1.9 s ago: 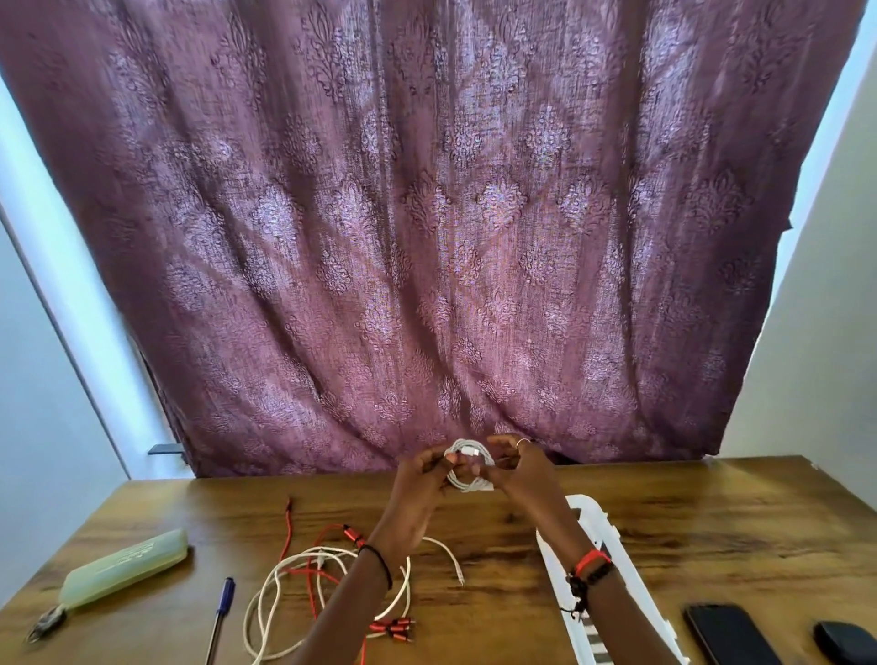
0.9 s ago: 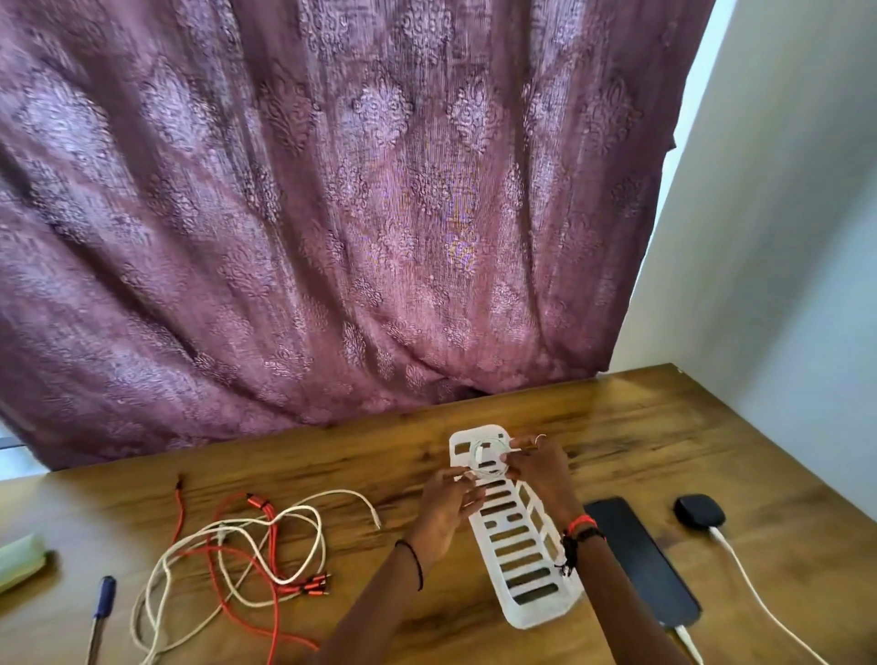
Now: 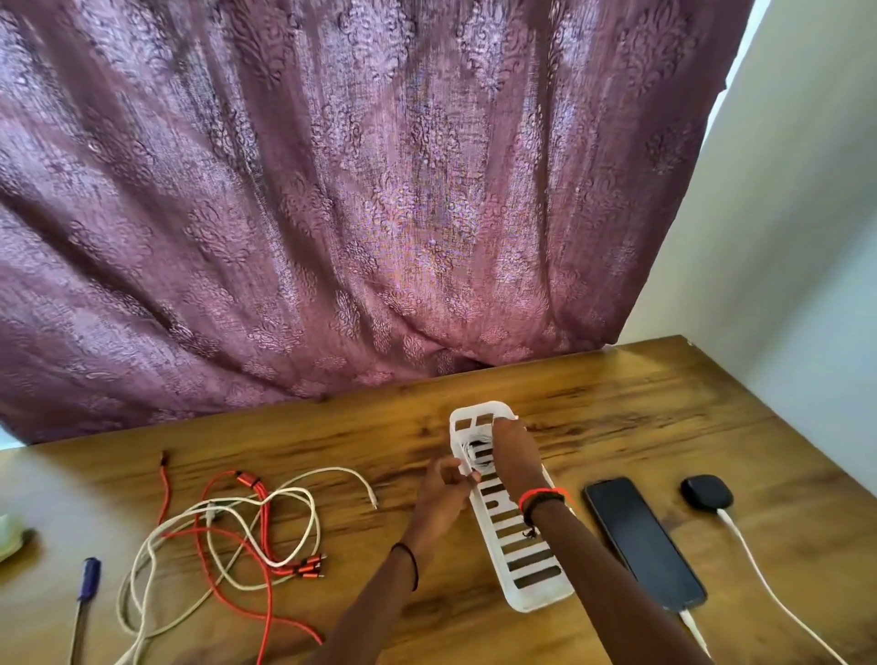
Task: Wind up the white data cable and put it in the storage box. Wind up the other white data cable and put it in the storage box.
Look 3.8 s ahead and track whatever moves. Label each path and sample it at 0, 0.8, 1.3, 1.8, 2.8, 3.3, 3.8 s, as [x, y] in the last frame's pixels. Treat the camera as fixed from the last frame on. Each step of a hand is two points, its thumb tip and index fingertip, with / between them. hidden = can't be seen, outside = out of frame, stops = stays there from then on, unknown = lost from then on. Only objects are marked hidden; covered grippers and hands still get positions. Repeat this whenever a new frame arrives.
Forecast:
thick white data cable: [212, 535] [212, 535] [205, 537] [257, 451] [330, 364] [315, 436] [367, 402]
left hand: [477, 475]/[464, 463] [385, 481]/[395, 483] [278, 514]/[281, 470] [216, 455]/[215, 466] [113, 377]/[158, 364] [250, 382]/[266, 401] [264, 347]/[301, 364]
right hand: [504, 432]/[495, 423] [411, 454]/[403, 454] [293, 518]/[283, 521] [326, 396]/[325, 385] [408, 341]/[401, 329] [293, 394]/[276, 362] [333, 326]/[327, 323]

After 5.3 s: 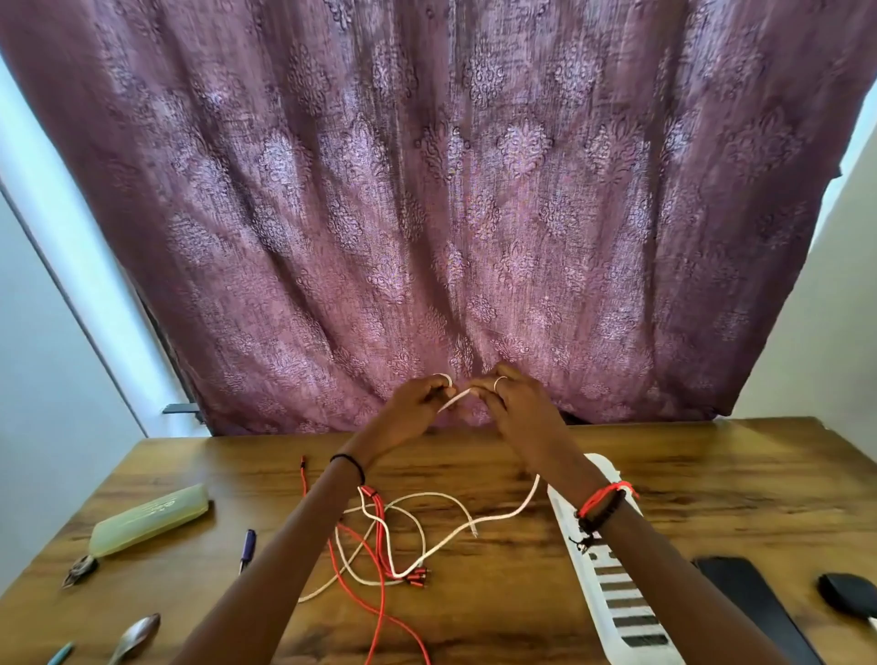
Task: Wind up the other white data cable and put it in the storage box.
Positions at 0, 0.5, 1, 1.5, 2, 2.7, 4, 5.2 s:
thick white data cable: [493, 452] [506, 431] [485, 434] [453, 398] [450, 378] [418, 336] [426, 303] [413, 345]
left hand: [451, 392]/[451, 404] [456, 392]/[467, 413] [444, 371]/[468, 359] [433, 346]/[443, 334] [448, 358]/[450, 368] [410, 320]/[430, 341] [412, 266]/[430, 259] [411, 338]/[426, 347]
right hand: [481, 391]/[469, 387] [496, 364]/[487, 357] [479, 380]/[470, 367] [470, 427]/[462, 418] [454, 393]/[450, 379] [432, 324]/[427, 309] [447, 330]/[445, 332] [436, 327]/[433, 327]

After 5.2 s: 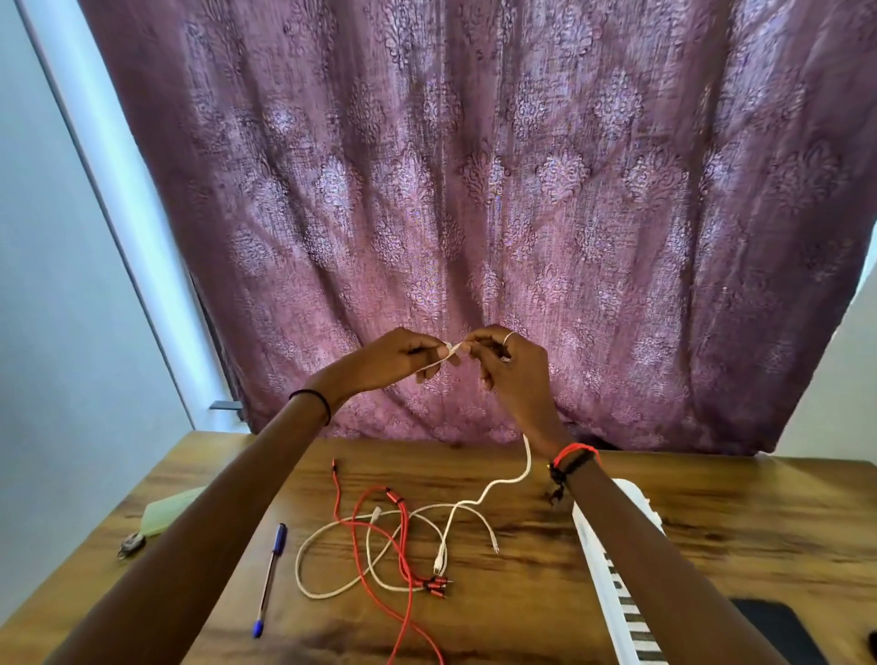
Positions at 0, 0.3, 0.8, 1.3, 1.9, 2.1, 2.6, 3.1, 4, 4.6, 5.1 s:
thick white data cable: [447, 357] [450, 346] [442, 327] [452, 328] [468, 353] [479, 362] [488, 363] [484, 370] [468, 379] [476, 374] [513, 371]
left hand: [446, 350]/[459, 360] [441, 341]/[465, 347] [430, 317]/[453, 303] [453, 318]/[471, 321] [466, 357]/[472, 362] [471, 363]/[479, 375] [472, 366]/[499, 368] [474, 359]/[495, 357] [463, 362]/[477, 349] [480, 386]/[491, 383] [504, 387]/[515, 397]
right hand: [469, 342]/[466, 341] [471, 328]/[466, 324] [481, 339]/[473, 319] [447, 378]/[450, 373] [496, 372]/[488, 370] [506, 359]/[491, 358] [509, 347]/[505, 340] [508, 364]/[498, 347] [505, 418]/[487, 402] [523, 421]/[517, 409] [537, 421]/[514, 377]

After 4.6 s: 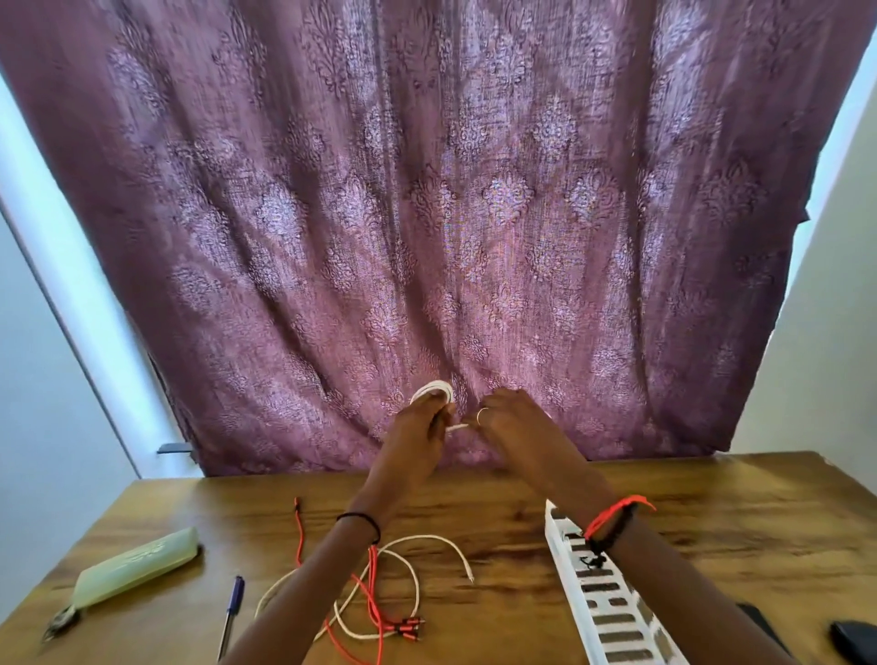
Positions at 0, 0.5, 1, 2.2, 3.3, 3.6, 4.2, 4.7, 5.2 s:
thick white data cable: [436, 400] [471, 395] [452, 430] [441, 444] [453, 449] [455, 450] [457, 433] [463, 437] [454, 438]
left hand: [440, 412]/[452, 408] [463, 412]/[475, 422] [451, 422]/[469, 422] [430, 422]/[451, 430] [438, 427]/[452, 433] [448, 431]/[462, 439] [441, 421]/[456, 415] [449, 432]/[465, 420] [438, 425]/[453, 422]
right hand: [486, 446]/[479, 434] [499, 445]/[472, 402] [460, 425]/[466, 378] [443, 442]/[445, 402] [486, 438]/[474, 432] [499, 437]/[491, 429] [483, 434]/[483, 431] [472, 432]/[474, 433] [459, 431]/[449, 431]

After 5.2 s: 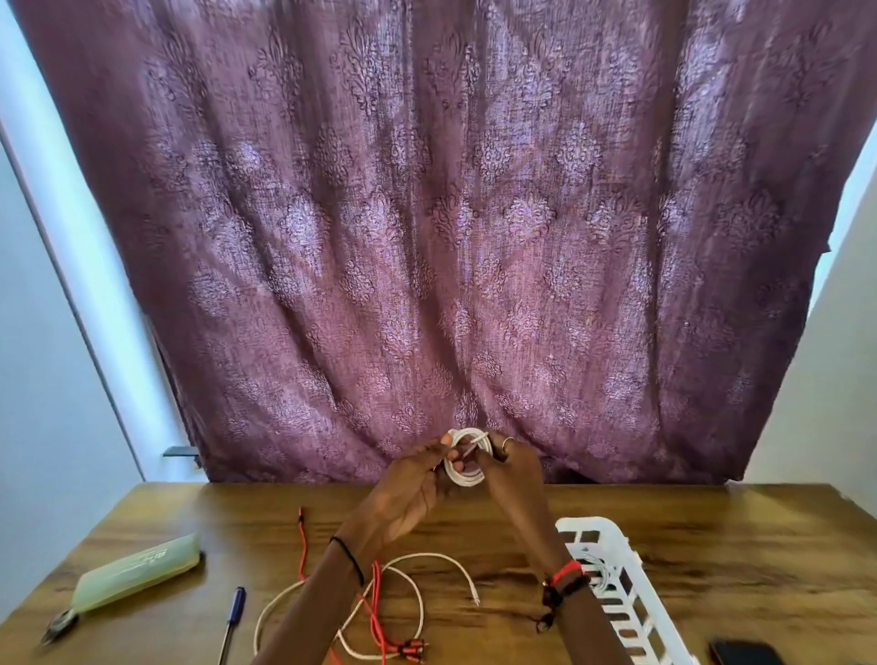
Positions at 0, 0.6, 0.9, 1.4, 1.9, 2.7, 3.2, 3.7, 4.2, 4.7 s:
thick white data cable: [467, 457] [465, 460] [468, 465] [467, 467] [440, 453] [471, 461] [466, 473] [465, 460] [479, 466] [486, 471]
left hand: [452, 442]/[467, 440] [458, 445]/[462, 447] [459, 454]/[455, 449] [452, 452]/[465, 449] [416, 449]/[428, 430] [459, 458]/[457, 428] [449, 462]/[459, 453] [451, 451]/[453, 441] [467, 472]/[471, 452] [479, 473]/[484, 455]
right hand: [472, 450]/[462, 449] [464, 457]/[463, 434] [467, 465]/[469, 440] [469, 477]/[468, 438] [486, 456]/[488, 471] [487, 467]/[486, 472] [494, 481]/[489, 475] [500, 487]/[491, 486] [509, 468]/[502, 462] [495, 466]/[492, 467]

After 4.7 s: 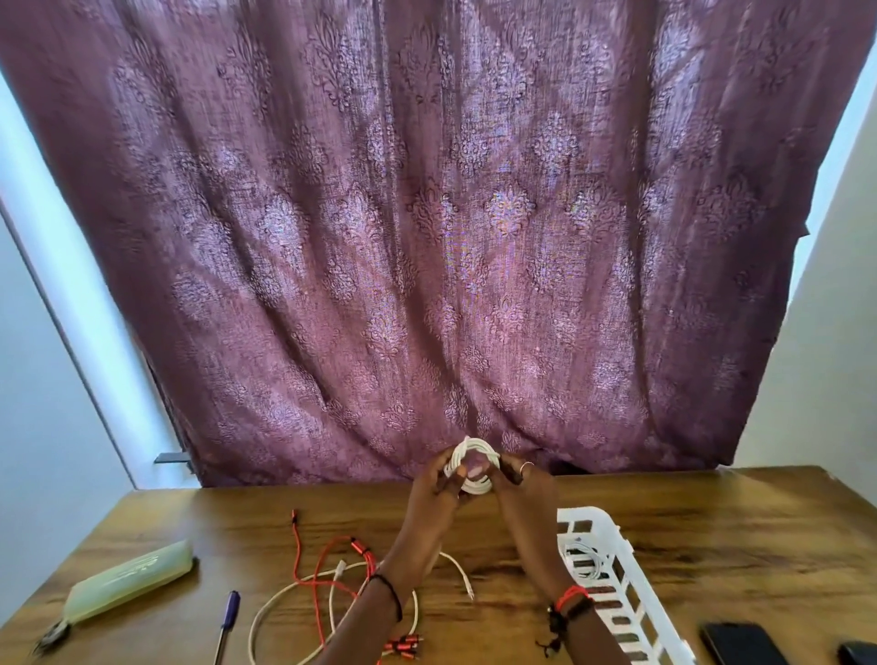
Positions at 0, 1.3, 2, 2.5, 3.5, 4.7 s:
thick white data cable: [474, 465] [469, 455] [528, 512] [580, 528] [594, 573] [593, 589]
left hand: [467, 468]/[472, 450] [464, 464]/[471, 456] [513, 516]/[515, 521] [566, 541]/[568, 546] [584, 594]/[567, 579] [581, 591]/[566, 583]
right hand: [482, 460]/[480, 461] [471, 462]/[489, 448] [527, 514]/[499, 455] [589, 538]/[601, 546] [628, 580]/[620, 569] [626, 536]/[623, 552]

